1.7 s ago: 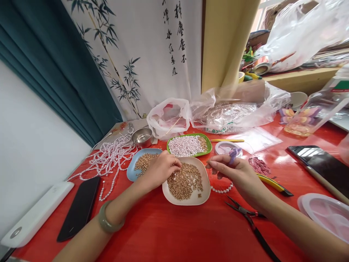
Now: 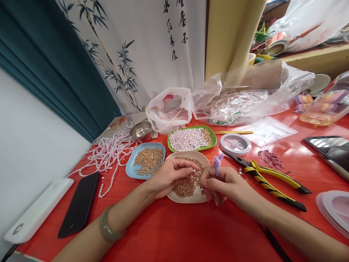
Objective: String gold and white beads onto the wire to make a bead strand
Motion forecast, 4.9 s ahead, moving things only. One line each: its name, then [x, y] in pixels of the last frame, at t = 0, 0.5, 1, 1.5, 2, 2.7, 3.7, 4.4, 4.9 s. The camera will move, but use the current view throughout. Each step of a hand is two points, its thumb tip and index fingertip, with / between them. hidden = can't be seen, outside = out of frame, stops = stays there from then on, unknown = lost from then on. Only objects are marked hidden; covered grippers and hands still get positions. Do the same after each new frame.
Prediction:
wire strand of white and gold beads: [224, 199] [225, 199] [225, 199] [223, 200] [222, 202] [222, 202] [220, 200] [225, 199] [225, 190]
left hand: [196, 170]/[199, 169] [196, 171]/[199, 169] [197, 174]/[199, 170] [198, 176]/[200, 165] [197, 174]/[196, 171] [197, 174]/[198, 171] [199, 173]/[201, 173] [203, 162]/[209, 161] [218, 188]/[221, 190]
right hand: [200, 182]/[205, 189] [204, 184]/[207, 191] [204, 183]/[206, 189] [202, 183]/[205, 189] [198, 178]/[197, 182] [199, 177]/[198, 176] [199, 180]/[198, 174] [207, 175]/[208, 178] [217, 165]/[217, 170]

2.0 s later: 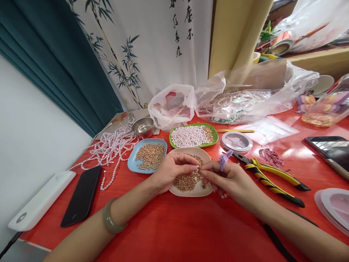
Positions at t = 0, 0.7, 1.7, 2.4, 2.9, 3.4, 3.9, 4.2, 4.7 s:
wire strand of white and gold beads: [223, 196] [223, 195] [221, 193] [226, 193] [227, 185] [227, 172] [217, 172] [218, 170] [223, 178]
left hand: [199, 168]/[198, 165] [199, 169]/[200, 166] [201, 168]/[203, 168] [206, 157]/[212, 156] [220, 182]/[222, 185] [221, 164]/[221, 164] [207, 159]/[207, 161] [210, 163]/[208, 164] [210, 162]/[209, 164]
right hand: [200, 172]/[199, 177] [201, 171]/[200, 172] [201, 174]/[201, 169] [210, 170]/[210, 173] [220, 160]/[220, 165] [223, 161]/[212, 161] [216, 168]/[210, 169] [211, 171]/[208, 168] [210, 168]/[205, 168]

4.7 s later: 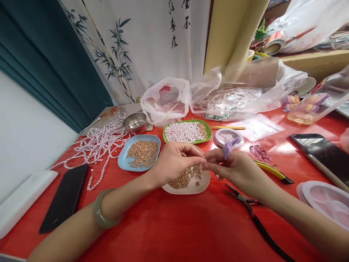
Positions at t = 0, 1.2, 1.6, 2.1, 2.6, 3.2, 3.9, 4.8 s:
wire strand of white and gold beads: [217, 175] [224, 179] [225, 179] [222, 184] [222, 188] [215, 183] [217, 181] [220, 191]
left hand: [205, 159]/[203, 160] [192, 179]/[198, 181] [195, 179]/[197, 183] [197, 160]/[195, 161] [199, 165]/[197, 165] [198, 165]/[196, 163] [185, 170]/[188, 171] [194, 165]/[194, 160]
right hand: [204, 164]/[200, 164] [206, 161]/[205, 164] [205, 162]/[206, 164] [205, 170]/[207, 177] [207, 174]/[209, 181] [200, 170]/[201, 178] [199, 167]/[199, 175] [197, 173]/[202, 182]

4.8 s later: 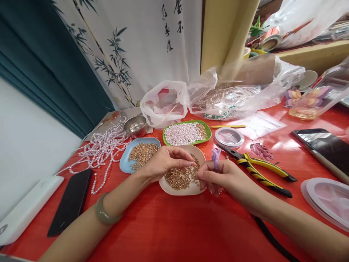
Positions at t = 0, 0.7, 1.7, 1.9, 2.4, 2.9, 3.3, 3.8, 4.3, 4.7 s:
wire strand of white and gold beads: [219, 191] [219, 191] [216, 191] [218, 191] [218, 191] [218, 191] [219, 194] [219, 194] [218, 193] [214, 187]
left hand: [193, 166]/[193, 161] [193, 167]/[192, 162] [199, 166]/[202, 166] [195, 171]/[199, 169] [195, 182]/[197, 183] [200, 178]/[198, 180] [198, 161]/[195, 164] [199, 165]/[197, 166] [200, 170]/[197, 170] [194, 167]/[195, 166]
right hand: [196, 173]/[201, 183] [196, 173]/[201, 183] [198, 174]/[197, 178] [198, 170]/[199, 174] [197, 170]/[200, 175] [198, 169]/[199, 175] [196, 171]/[201, 180] [196, 172]/[200, 178] [194, 176]/[196, 176] [197, 175]/[199, 179]

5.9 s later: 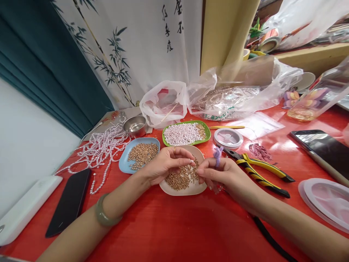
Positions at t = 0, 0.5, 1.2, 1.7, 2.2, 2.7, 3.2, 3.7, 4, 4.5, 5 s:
wire strand of white and gold beads: [219, 188] [219, 191] [219, 191] [217, 190] [215, 189] [215, 189] [211, 185] [214, 183] [217, 187] [216, 190] [215, 190]
left hand: [193, 162]/[193, 160] [195, 163]/[196, 162] [196, 166]/[197, 164] [198, 167]/[194, 163] [201, 169]/[195, 165] [202, 170]/[198, 167] [201, 164]/[205, 165] [192, 182]/[196, 184] [196, 164]/[196, 166] [197, 160]/[197, 162] [198, 162]/[198, 164]
right hand: [196, 170]/[201, 180] [197, 172]/[202, 179] [198, 170]/[201, 176] [197, 170]/[199, 176] [197, 169]/[197, 173] [195, 171]/[195, 168] [198, 172]/[199, 174] [202, 164]/[205, 168] [201, 164]/[204, 170] [195, 174]/[201, 180] [195, 172]/[200, 178]

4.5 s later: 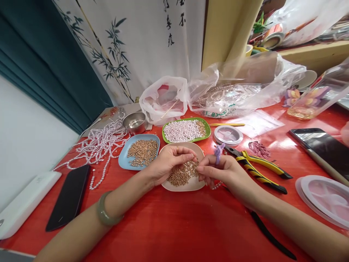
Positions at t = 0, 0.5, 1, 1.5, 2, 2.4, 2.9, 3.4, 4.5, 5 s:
wire strand of white and gold beads: [215, 186] [214, 186] [214, 185] [210, 180] [213, 180] [214, 184] [217, 185] [217, 185] [215, 185] [214, 184]
left hand: [197, 156]/[197, 158] [198, 158]/[198, 161] [198, 159]/[197, 160] [190, 156]/[191, 157] [181, 169]/[181, 171] [190, 156]/[191, 158] [187, 162]/[188, 163] [182, 177]/[184, 180] [185, 210]/[180, 211] unknown
right hand: [195, 171]/[201, 176] [195, 168]/[200, 174] [195, 166]/[198, 172] [197, 166]/[199, 170] [202, 158]/[202, 162] [197, 165]/[199, 170] [198, 163]/[199, 169] [197, 163]/[199, 168] stops

